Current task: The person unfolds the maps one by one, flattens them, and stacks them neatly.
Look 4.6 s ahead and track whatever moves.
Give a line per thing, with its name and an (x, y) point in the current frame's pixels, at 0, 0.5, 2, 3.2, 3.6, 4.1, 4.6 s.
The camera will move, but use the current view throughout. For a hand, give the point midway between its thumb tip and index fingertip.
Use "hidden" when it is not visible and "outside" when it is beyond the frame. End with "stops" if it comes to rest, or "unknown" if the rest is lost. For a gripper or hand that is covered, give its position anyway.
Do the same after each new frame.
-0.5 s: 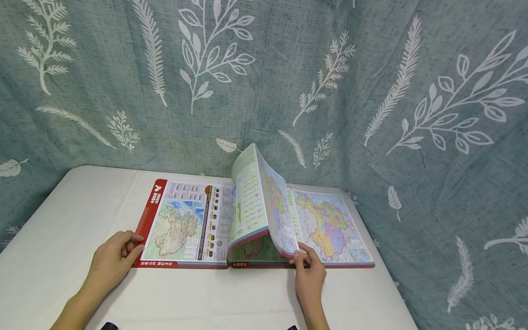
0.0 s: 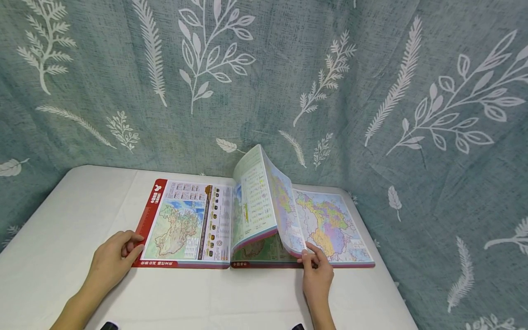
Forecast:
colorful folding map with red border: (250, 213) (251, 214) (253, 213) (256, 218) (257, 221) (258, 223) (258, 226)
right hand: (309, 243) (313, 244) (322, 244) (349, 248) (364, 252) (373, 254) (372, 254)

